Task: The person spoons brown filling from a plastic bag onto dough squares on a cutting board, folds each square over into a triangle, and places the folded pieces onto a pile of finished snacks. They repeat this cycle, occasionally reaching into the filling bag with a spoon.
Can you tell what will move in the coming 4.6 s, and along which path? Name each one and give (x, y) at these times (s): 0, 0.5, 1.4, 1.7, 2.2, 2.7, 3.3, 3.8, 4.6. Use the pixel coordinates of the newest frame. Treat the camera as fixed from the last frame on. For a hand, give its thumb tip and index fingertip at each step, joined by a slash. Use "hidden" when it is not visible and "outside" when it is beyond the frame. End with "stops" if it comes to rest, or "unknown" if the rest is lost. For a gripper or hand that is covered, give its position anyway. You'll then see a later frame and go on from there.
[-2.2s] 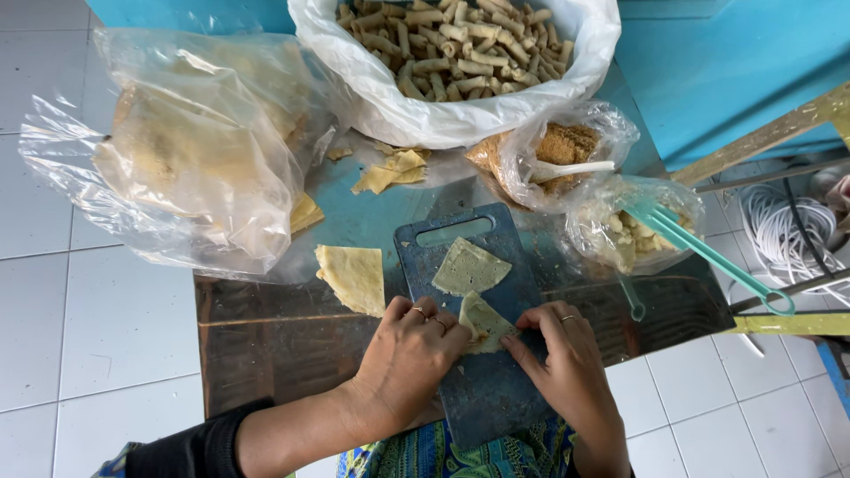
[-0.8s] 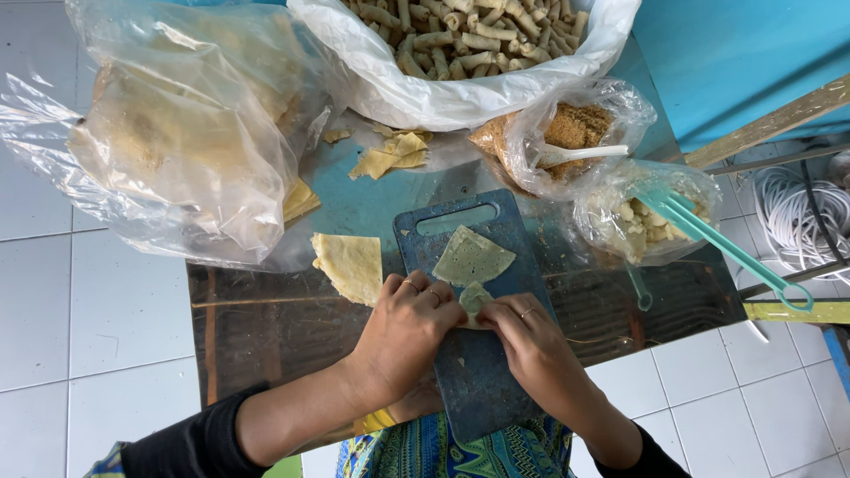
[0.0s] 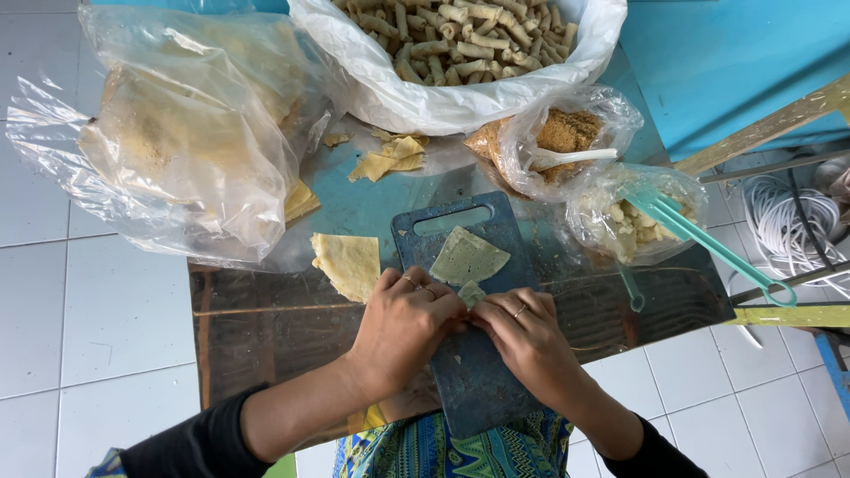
thin dough wrapper: (470, 297) (468, 295) (480, 268) (549, 63) hidden hidden hidden hidden hidden
white plastic spoon: (571, 157) (571, 157) (571, 157) (571, 157) (562, 155) (557, 147) (554, 171) (491, 237) (492, 255)
left hand: (455, 323)/(455, 313) (460, 303)/(447, 290) (450, 285)/(447, 259) (445, 280)/(443, 254) (447, 262)/(438, 253) (452, 270)/(449, 244) (454, 273)/(449, 242) (454, 274)/(450, 240) (458, 273)/(454, 238)
right hand: (480, 323)/(475, 310) (477, 304)/(482, 288) (495, 283)/(487, 250) (586, 115)/(586, 92) (573, 154)/(583, 139) (570, 140)/(569, 139) (583, 163)/(577, 162) (518, 237)/(522, 226) (525, 268)/(528, 255)

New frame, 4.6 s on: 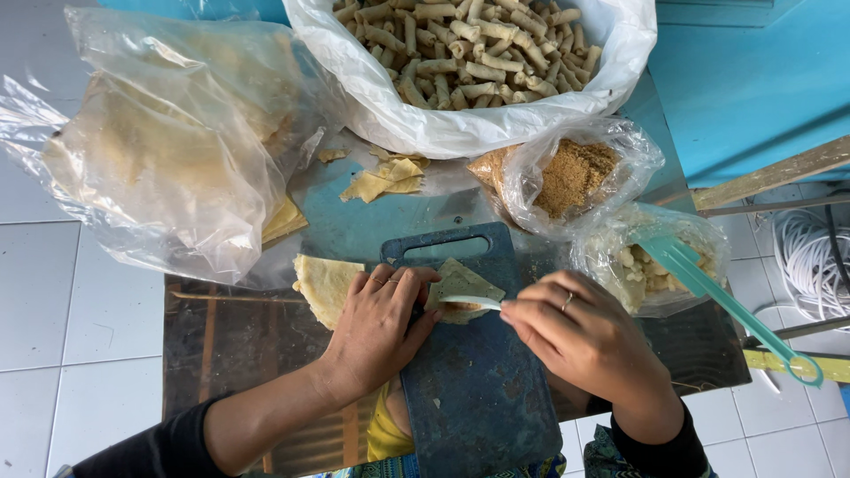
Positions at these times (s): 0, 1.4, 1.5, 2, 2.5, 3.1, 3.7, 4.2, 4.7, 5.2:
thin dough wrapper: (464, 289) (462, 291) (459, 290) (458, 289) (452, 279) (451, 284) (453, 277) (453, 277) (456, 271) (451, 270)
white plastic spoon: (473, 303) (583, 194) stops
left hand: (436, 315)/(435, 278) (435, 330)/(440, 306) (435, 329)/(439, 308) (435, 327)/(437, 313) (442, 313)/(437, 301) (438, 304)/(431, 287) (445, 298)/(438, 290) (442, 289)/(432, 266) (444, 281)/(428, 264) (439, 286)/(429, 282)
right hand: (507, 322)/(511, 309) (477, 311)/(497, 289) (477, 312)/(494, 285) (467, 311)/(481, 289) (457, 322)/(459, 305) (469, 295)/(467, 282) (465, 293)/(462, 281) (466, 294)/(464, 281) (465, 278)/(478, 254) (464, 279)/(463, 269)

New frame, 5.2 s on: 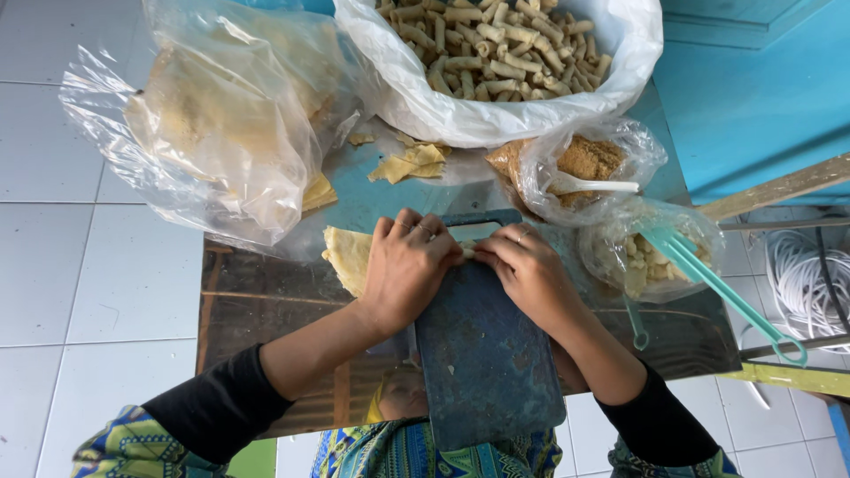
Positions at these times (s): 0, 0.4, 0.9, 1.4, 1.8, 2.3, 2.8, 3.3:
thin dough wrapper: (467, 250) (463, 246) (470, 252) (470, 246) (546, 227) hidden hidden hidden
small stack of yellow dough wrappers: (347, 256) (347, 256) (347, 256) (347, 256) (366, 271) (366, 275) (473, 215) (478, 217)
left hand: (459, 259)/(450, 256) (457, 239)/(445, 222) (462, 260)/(457, 249) (432, 245)/(427, 205) (372, 281)/(365, 225) (378, 264)/(363, 235) (462, 210)/(461, 191) (444, 194)/(465, 182)
right hand: (481, 255)/(481, 245) (481, 252)/(477, 238) (484, 258)/(477, 245) (490, 261)/(479, 238) (561, 239)/(581, 232) (537, 161)/(539, 156) (497, 214)/(494, 196) (484, 233)/(481, 224)

